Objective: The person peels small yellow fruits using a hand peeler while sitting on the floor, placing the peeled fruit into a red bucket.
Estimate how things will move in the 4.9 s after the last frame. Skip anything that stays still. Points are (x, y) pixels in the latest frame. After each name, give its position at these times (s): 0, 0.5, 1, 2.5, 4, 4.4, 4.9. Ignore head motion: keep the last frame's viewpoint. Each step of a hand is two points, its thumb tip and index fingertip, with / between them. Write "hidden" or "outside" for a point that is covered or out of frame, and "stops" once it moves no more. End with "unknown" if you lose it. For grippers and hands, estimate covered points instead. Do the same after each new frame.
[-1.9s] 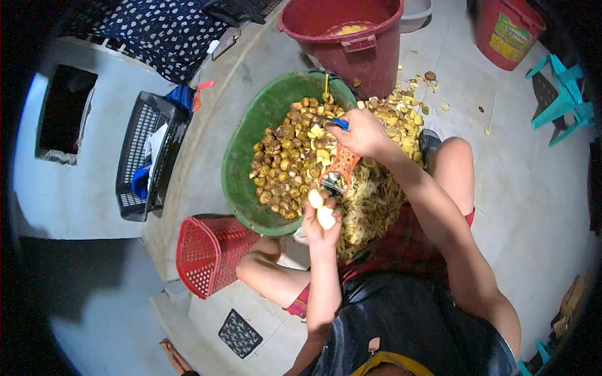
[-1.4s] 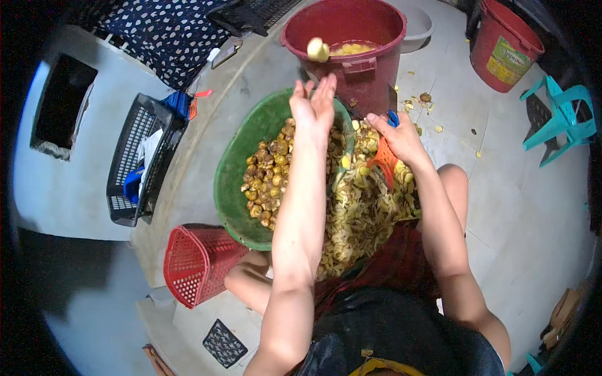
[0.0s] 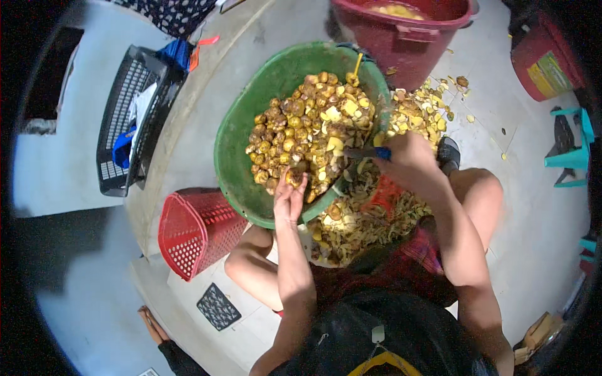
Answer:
orange hand peeler: (384, 196) (362, 193) (352, 203) (372, 186) (364, 201) (369, 197) (354, 248)
blue-handled knife: (376, 152) (357, 146) (350, 157) (379, 132) (359, 149) (376, 141) (328, 217)
small yellow fruit: (294, 177) (348, 219) (335, 232) (332, 232) (347, 241) (341, 242) (309, 229)
left hand: (291, 188)/(290, 169) (347, 240)/(342, 198) (336, 254)/(330, 208) (327, 253)/(329, 211) (344, 267)/(339, 216) (339, 268)/(334, 218) (319, 254)/(297, 211)
right hand: (381, 158)/(393, 157) (369, 142)/(372, 146) (366, 151)/(357, 146) (372, 150)/(377, 153) (372, 153)/(378, 156) (373, 157)/(372, 157) (348, 214)/(355, 206)

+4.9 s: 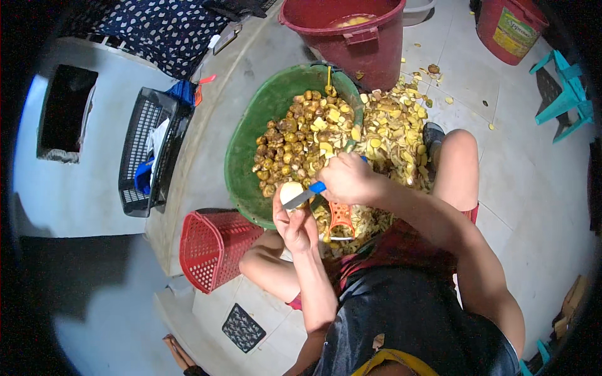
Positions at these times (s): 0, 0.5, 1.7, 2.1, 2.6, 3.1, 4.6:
orange hand peeler: (340, 216) (346, 197) (329, 177) (337, 160) (337, 177) stops
blue-handled knife: (312, 191) (322, 163) (322, 132) (336, 114) (325, 131) (318, 138) (327, 132)
small yellow fruit: (293, 195) (302, 193) (311, 201) (303, 198) (324, 203) (322, 202) (316, 204)
left hand: (301, 212)/(284, 185) (302, 212)/(289, 185) (301, 219)/(309, 189) (295, 213)/(300, 184) (319, 221)/(316, 191) (320, 219)/(318, 191) (313, 218)/(306, 191)
right hand: (328, 186)/(334, 178) (331, 171)/(337, 164) (327, 136)/(327, 136) (333, 120)/(344, 125) (327, 131)/(342, 137) (322, 139)/(336, 139) (322, 134)/(338, 140)

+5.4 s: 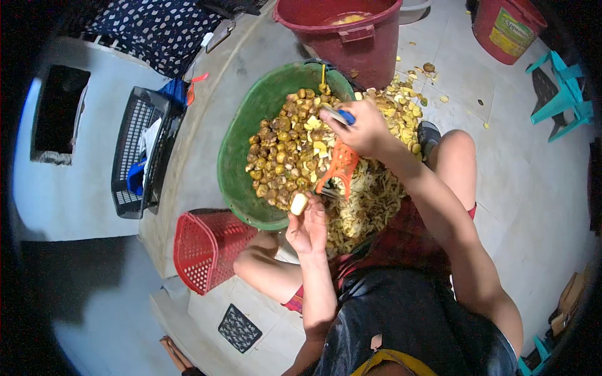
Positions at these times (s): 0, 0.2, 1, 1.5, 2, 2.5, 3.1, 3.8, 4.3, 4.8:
orange hand peeler: (340, 166) (347, 154) (376, 149) (368, 160) (345, 206) (340, 190) (341, 209) (340, 208) (340, 211) (341, 212)
blue-handled knife: (342, 117) (350, 112) (373, 113) (359, 124) (320, 177) (317, 154) (318, 178) (315, 174) stops
small yellow fruit: (299, 204) (288, 208) (299, 196) (304, 190) (313, 197) (310, 213) (314, 215) (308, 215) stops
small yellow fruit: hidden hidden hidden (300, 171) (297, 175) (294, 189) (300, 189) (290, 191) stops
left hand: (288, 216)/(295, 194) (283, 207)/(281, 193) (305, 185)/(297, 189) (301, 176)/(298, 169) (297, 188)/(288, 173) (299, 202)/(280, 188) (307, 204)/(284, 187) (290, 206)/(282, 186) (294, 206)/(280, 186) (300, 206)/(281, 185)
right hand: (327, 119)/(344, 128) (342, 117)/(358, 126) (371, 120)/(377, 120) (363, 128)/(371, 128) (333, 174)/(340, 174) (337, 160)/(341, 157) (334, 171)/(341, 168) (327, 176)/(336, 172) (325, 183)/(334, 178) (327, 181)/(336, 175)

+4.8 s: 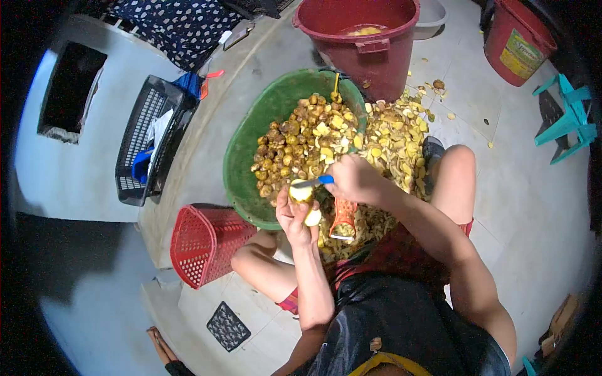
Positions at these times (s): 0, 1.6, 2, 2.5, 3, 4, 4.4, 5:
blue-handled knife: (319, 180) (317, 195) (317, 192) (318, 176) (317, 195) (316, 201) (324, 179) (322, 186)
left hand: (306, 205)/(288, 184) (302, 207)/(289, 185) (300, 206)/(284, 186) (305, 208)/(285, 189) (306, 206)/(283, 190) (301, 209)/(282, 191) (307, 206)/(287, 188) (290, 205)/(287, 193)
right hand: (333, 185)/(342, 180) (330, 193)/(339, 190) (329, 191)/(336, 189) (331, 183)/(338, 179) (328, 194)/(336, 189) (329, 199)/(337, 194) (334, 183)/(343, 180) (333, 190)/(342, 187)

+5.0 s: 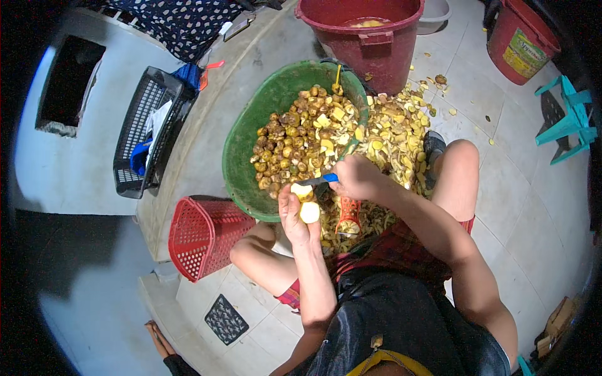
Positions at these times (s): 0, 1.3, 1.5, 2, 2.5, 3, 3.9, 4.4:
orange hand peeler: (349, 213) (349, 151) (345, 162) (340, 162) (380, 148) (399, 167) (367, 186) (344, 170)
blue-handled knife: (323, 179) (352, 102) (341, 116) (336, 112) (381, 101) (391, 128) (342, 156) (349, 127)
small yellow fruit: (309, 212) (333, 219) (334, 217) (326, 209) (316, 213) (313, 203) (305, 183) (307, 201)
small yellow fruit: (302, 190) (331, 195) (332, 194) (352, 177) hidden hidden hidden hidden
small yellow fruit: hidden hidden hidden hidden hidden hidden (300, 162) (314, 185)
left hand: (290, 197)/(287, 185) (332, 205)/(324, 186) (330, 204)/(323, 184) (319, 190)/(311, 180) (305, 197)/(304, 194) (298, 185)/(293, 176) (292, 172)/(294, 161) (327, 199)/(302, 171)
right hand: (333, 182)/(343, 179) (344, 116)/(352, 121) (343, 115)/(351, 122) (340, 116)/(349, 123) (363, 110)/(386, 115) (388, 148)/(410, 137) (347, 169)/(365, 159) (330, 140)/(350, 144)

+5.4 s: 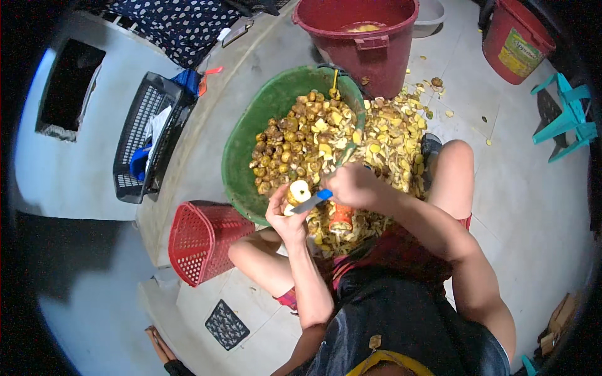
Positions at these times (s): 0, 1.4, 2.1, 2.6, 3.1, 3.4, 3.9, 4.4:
orange hand peeler: (340, 217) (337, 203) (341, 220) (341, 217) (340, 203) (341, 212) (342, 202) (348, 201)
blue-handled knife: (318, 197) (318, 174) (317, 200) (317, 193) (317, 170) (318, 184) (318, 171) (328, 167)
small yellow fruit: (289, 210) (294, 213) (292, 211) (291, 213) (295, 214) (300, 218) (296, 214) (296, 220)
small yellow fruit: (299, 193) (291, 192) (299, 193) (292, 194) (297, 197) (289, 198) (302, 199) (285, 199)
left hand: (311, 203)/(286, 184) (305, 202)/(278, 187) (313, 204)/(285, 188) (306, 206)/(279, 187) (310, 209)/(286, 189) (295, 209)/(279, 189) (316, 210)/(292, 190) (272, 214)/(282, 189)
right hand: (332, 190)/(339, 188) (333, 176)/(338, 174) (332, 190)/(337, 188) (330, 192)/(337, 188) (333, 169)/(339, 170) (330, 190)/(336, 184) (333, 171)/(339, 170) (337, 173)/(342, 167)

